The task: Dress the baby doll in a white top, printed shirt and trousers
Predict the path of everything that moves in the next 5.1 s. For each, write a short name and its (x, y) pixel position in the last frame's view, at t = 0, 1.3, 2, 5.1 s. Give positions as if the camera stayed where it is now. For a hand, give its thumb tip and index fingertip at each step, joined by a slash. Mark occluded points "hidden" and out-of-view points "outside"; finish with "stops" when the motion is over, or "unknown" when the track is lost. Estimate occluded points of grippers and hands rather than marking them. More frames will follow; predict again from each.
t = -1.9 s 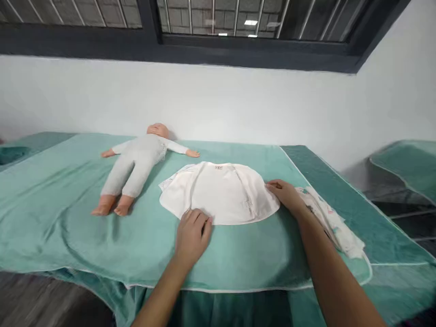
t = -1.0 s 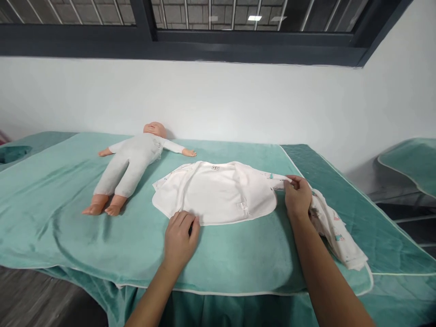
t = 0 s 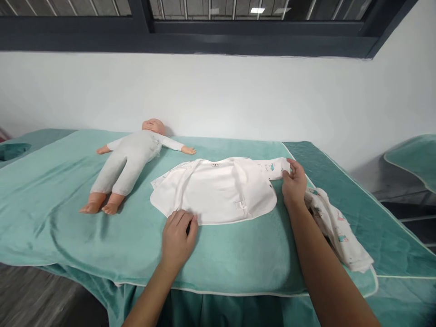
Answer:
baby doll in white bodysuit: (136, 150) (136, 150) (136, 150) (227, 188)
printed baby shirt: (215, 190) (215, 190) (211, 194) (200, 199)
left hand: (195, 217)/(195, 224) (192, 217)/(191, 230) (188, 215)/(189, 228) (178, 167)/(177, 171)
right hand: (283, 172)/(285, 159) (193, 172)/(201, 162) (216, 176)/(225, 167) (186, 170)/(194, 166)

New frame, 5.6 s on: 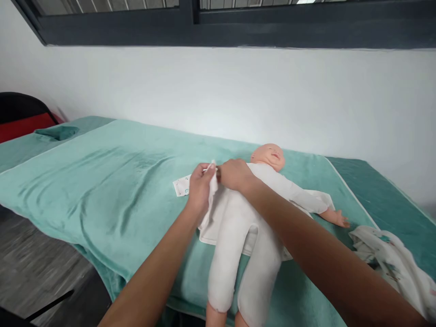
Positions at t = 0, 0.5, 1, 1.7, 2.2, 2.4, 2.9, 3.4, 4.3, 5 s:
baby doll in white bodysuit: (253, 205) (256, 204) (257, 201) (245, 206) (245, 206) (243, 212) (237, 203) (228, 199) hidden (234, 213)
printed baby shirt: (219, 211) (219, 205) (230, 198) (243, 203) (252, 204) (273, 210) (268, 211) (273, 210) (274, 206) (246, 192)
left hand: (215, 163)/(213, 169) (224, 163)/(222, 172) (236, 148)/(235, 159) (258, 185)/(255, 194) (269, 170)/(270, 164) (284, 184)/(286, 179) (274, 172)/(282, 170) (260, 178)/(267, 177) unknown
right hand: (217, 176)/(222, 178) (287, 172)/(281, 171) (287, 186)/(286, 183) (267, 190)/(263, 177) (278, 186)/(274, 176) (319, 183)/(313, 179) (301, 191)/(301, 195) (346, 182)/(314, 182) (302, 211)/(284, 184) (257, 222)/(249, 223)

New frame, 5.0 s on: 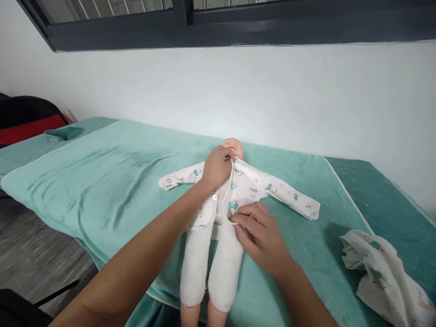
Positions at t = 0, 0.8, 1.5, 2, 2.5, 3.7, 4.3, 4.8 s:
printed baby shirt: (232, 191) (224, 195) (228, 194) (227, 194) (222, 196) (221, 192) (219, 195) (221, 196)
left hand: (226, 159)/(233, 161) (165, 183)/(165, 172) (156, 176)/(162, 166) (158, 172)/(160, 166) unknown
right hand: (237, 221)/(229, 221) (273, 191)/(269, 193) (300, 206)/(306, 197) (308, 196)/(311, 189) (223, 162)/(233, 167) (212, 222)/(204, 218) (231, 231)/(227, 223) (243, 231)/(244, 232)

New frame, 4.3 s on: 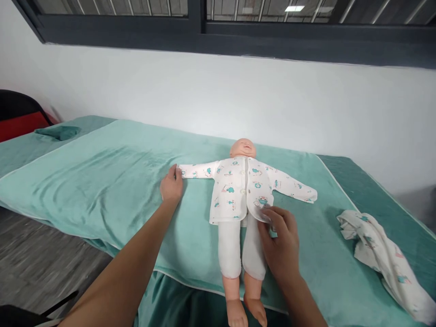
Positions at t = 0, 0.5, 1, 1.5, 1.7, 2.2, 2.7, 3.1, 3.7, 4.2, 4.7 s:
baby doll in white bodysuit: (242, 206) (242, 206) (242, 206) (242, 206) (242, 206) (239, 204) (235, 193) (234, 192) (236, 190) (239, 188) (240, 189)
printed baby shirt: (242, 189) (243, 190) (243, 191) (243, 191) (242, 191) (241, 189) (237, 180) (235, 179) (237, 177) (240, 176) (241, 175)
left hand: (178, 169)/(176, 165) (178, 169)/(176, 165) (177, 172)/(179, 170) (175, 174)/(175, 170) (174, 174)/(174, 170) (173, 174)/(173, 169) (172, 170)/(172, 169) (182, 170)/(178, 168) (188, 164)/(185, 160) (185, 163)/(185, 160) (180, 166)/(180, 163)
right hand: (261, 217)/(259, 210) (271, 216)/(271, 218) (279, 195)/(276, 200) (278, 188)/(276, 189) (276, 187)/(273, 189) (261, 177)/(253, 175) (256, 171)/(249, 168) (256, 173)/(250, 171) (259, 172)/(253, 168) (262, 175)/(258, 170) (272, 210)/(277, 194)

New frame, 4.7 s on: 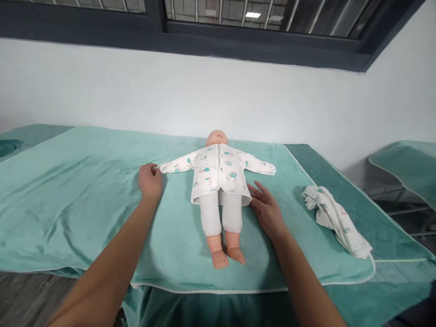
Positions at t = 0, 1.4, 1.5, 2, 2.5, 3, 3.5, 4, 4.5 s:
baby doll in white bodysuit: (220, 182) (220, 182) (220, 182) (220, 182) (219, 184) (221, 173) stops
printed baby trousers: (336, 218) (246, 200) (240, 200) (293, 197) (302, 206) stops
left hand: (158, 169)/(157, 166) (203, 206)/(204, 199) (212, 217)/(214, 206) (188, 186)/(186, 180) (207, 177)/(205, 168) (212, 169)/(211, 159) (202, 166)/(202, 162) (197, 175)/(196, 171) (196, 174)/(196, 172)
right hand: (250, 197)/(253, 182) (258, 200)/(252, 205) (251, 201)/(248, 202) (299, 200)/(304, 191) unknown

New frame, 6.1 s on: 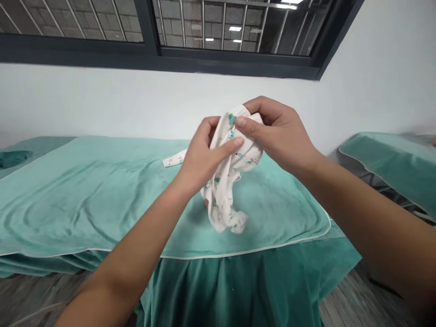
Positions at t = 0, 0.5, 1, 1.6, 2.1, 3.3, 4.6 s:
printed baby trousers: (227, 169) (201, 183) (231, 192) (230, 193) (212, 208) (221, 192) (220, 225)
left hand: (228, 132)/(217, 115) (222, 124)/(206, 132) (213, 143)/(207, 151) (237, 178)/(236, 178) (220, 144)/(223, 153) (219, 176)/(223, 172) (222, 205)/(223, 203)
right hand: (245, 106)/(237, 119) (224, 152)/(228, 149) (236, 149)/(238, 145) (247, 150)/(249, 156) (229, 168)/(226, 178) (237, 147)/(220, 150) (228, 204)/(225, 202)

